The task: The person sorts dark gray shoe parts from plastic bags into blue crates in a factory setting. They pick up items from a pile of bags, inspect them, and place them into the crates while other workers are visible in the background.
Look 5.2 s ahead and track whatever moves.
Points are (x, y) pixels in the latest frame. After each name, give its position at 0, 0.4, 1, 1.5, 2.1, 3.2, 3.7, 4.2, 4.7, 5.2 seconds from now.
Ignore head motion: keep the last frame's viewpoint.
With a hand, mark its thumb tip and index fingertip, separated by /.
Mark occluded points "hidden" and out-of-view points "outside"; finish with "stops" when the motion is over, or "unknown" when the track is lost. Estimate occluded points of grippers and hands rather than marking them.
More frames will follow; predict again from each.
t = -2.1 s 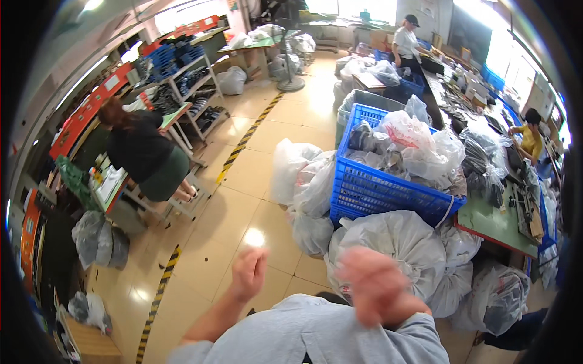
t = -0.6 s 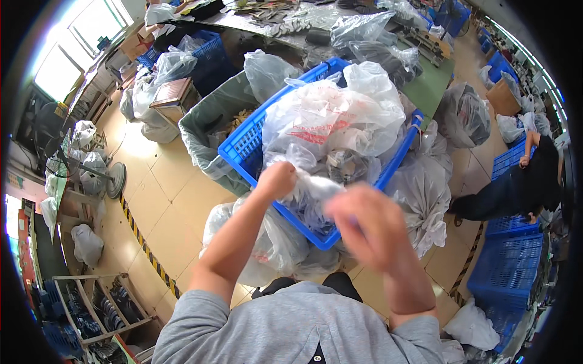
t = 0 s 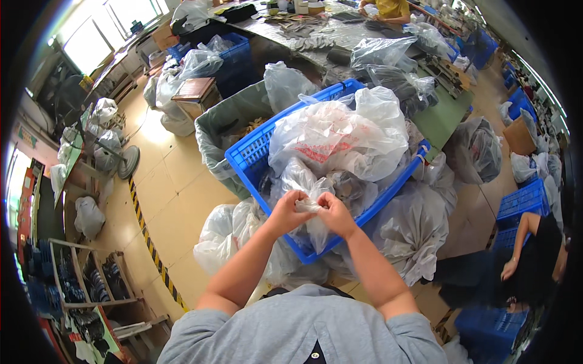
translucent white plastic bag of shoe parts: (307, 202) (306, 210) (304, 196) (310, 202) (289, 222) (326, 182) (333, 203) (320, 220) (317, 220) (332, 212)
left hand: (309, 213)/(305, 200) (309, 207)/(303, 199) (307, 211)/(300, 195) (297, 207)/(293, 205) (295, 231)/(291, 217) (322, 172)/(318, 166) (315, 233)/(306, 225) (304, 222)/(302, 210) (304, 214)/(306, 205) (310, 211)/(313, 212)
right hand: (317, 211)/(318, 207) (310, 205)/(311, 199) (313, 202)/(319, 198) (326, 190)/(317, 190) (298, 206)/(294, 202) (344, 163)/(337, 152) (363, 199)/(359, 196) (329, 274)/(324, 269) (327, 301)/(325, 301) (377, 223)/(381, 213)

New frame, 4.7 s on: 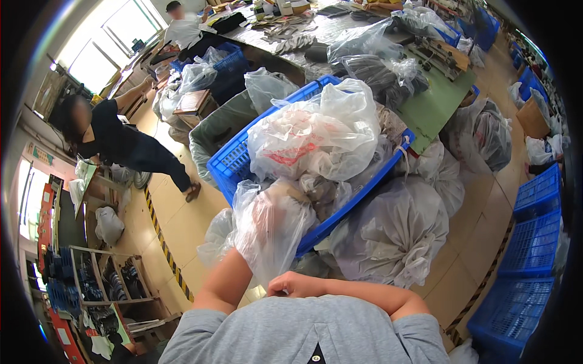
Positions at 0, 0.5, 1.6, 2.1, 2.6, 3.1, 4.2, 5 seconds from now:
translucent white plastic bag of shoe parts: (271, 223) (275, 215) (275, 222) (268, 228) (268, 226) (273, 223) (276, 214) (277, 212)
left hand: (278, 216)/(280, 207) (258, 215)/(263, 215) (291, 223)/(298, 216) unknown
right hand: (275, 301)/(274, 301) (318, 227)/(319, 217) (324, 200)/(308, 200) (301, 242)/(295, 247) (272, 279)/(262, 262) (256, 294)/(243, 279) (299, 219)/(297, 211) (300, 219)/(297, 211)

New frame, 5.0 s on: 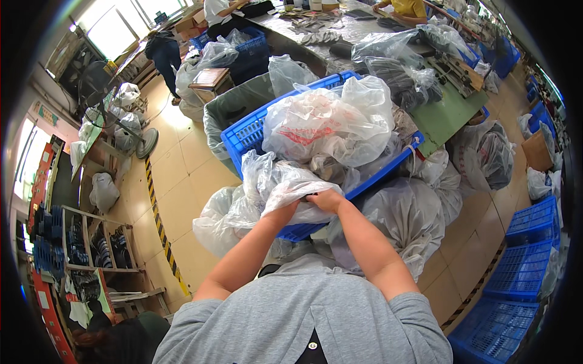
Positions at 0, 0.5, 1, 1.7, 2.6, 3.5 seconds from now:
translucent white plastic bag of shoe parts: (287, 187) (287, 188) (287, 190) (434, 295) stops
small dark gray shoe part: hidden hidden hidden (312, 210) (446, 337) (536, 294)
left hand: (300, 200)/(302, 188) (301, 200)/(304, 188) (297, 204)/(303, 193) (301, 210)/(300, 209) (447, 330)/(445, 330) (538, 287)/(536, 288)
right hand: (307, 198)/(304, 191) (305, 199)/(304, 190) (302, 201)/(303, 199) (315, 216)/(310, 211) (450, 342)/(446, 344) (469, 359)/(468, 360)

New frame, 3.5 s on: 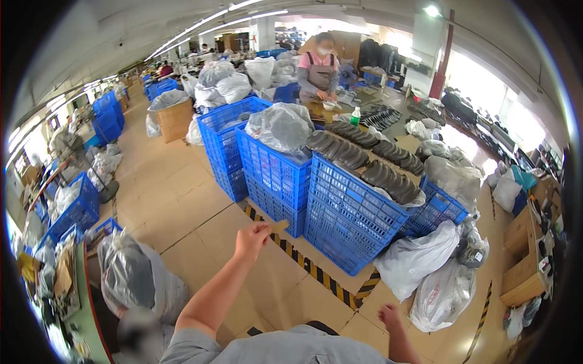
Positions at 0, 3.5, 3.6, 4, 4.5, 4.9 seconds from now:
right hand: (380, 308)/(380, 310) outside outside unknown

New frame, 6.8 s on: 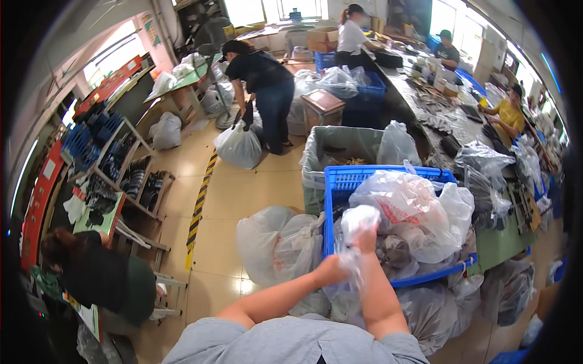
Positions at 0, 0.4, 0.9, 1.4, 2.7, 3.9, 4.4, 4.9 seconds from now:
translucent white plastic bag of shoe parts: (353, 248) (346, 249) (344, 251) (344, 253) (373, 253) (378, 265) (378, 268) (388, 254)
left hand: (352, 272)/(358, 264) (343, 250)/(346, 240) (332, 284)/(337, 278) (337, 280)/(343, 272) (379, 236)/(380, 223) (385, 270)/(394, 254) (384, 281)/(399, 244) (365, 247)/(370, 250)
right hand: (356, 223)/(360, 214) (345, 238)/(346, 236) (363, 255)/(375, 248) (374, 226)/(381, 226) (396, 224)/(389, 218) (366, 245)/(361, 230) (355, 255)/(351, 246) (365, 242)/(368, 235)

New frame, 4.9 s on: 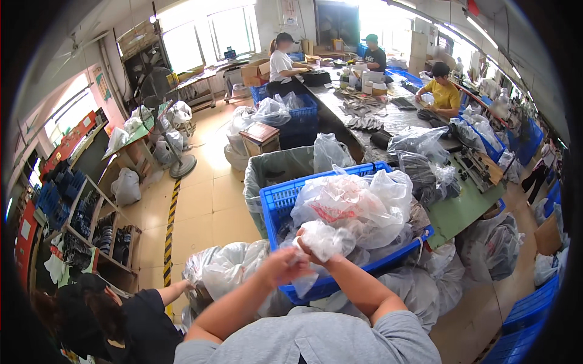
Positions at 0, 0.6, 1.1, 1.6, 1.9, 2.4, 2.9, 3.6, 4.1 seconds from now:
translucent white plastic bag of shoe parts: (319, 248) (305, 255) (304, 263) (301, 258) (296, 253) (301, 257) (307, 260) (296, 260) (290, 247)
left hand: (293, 246)/(299, 248) (294, 261)/(294, 262) (297, 242)/(303, 248) (277, 244)/(278, 247) (303, 256)/(301, 255) (292, 251)/(287, 251) (313, 250)/(312, 243) (295, 250)/(297, 252) (286, 238)/(286, 235)
right hand: (298, 244)/(301, 238) (301, 261)/(297, 255) (296, 261)/(297, 240) (297, 276)/(293, 266) (294, 256)/(291, 253) (303, 239)/(303, 254) (314, 247)/(312, 244) (296, 267)/(292, 266) (294, 254)/(296, 245)

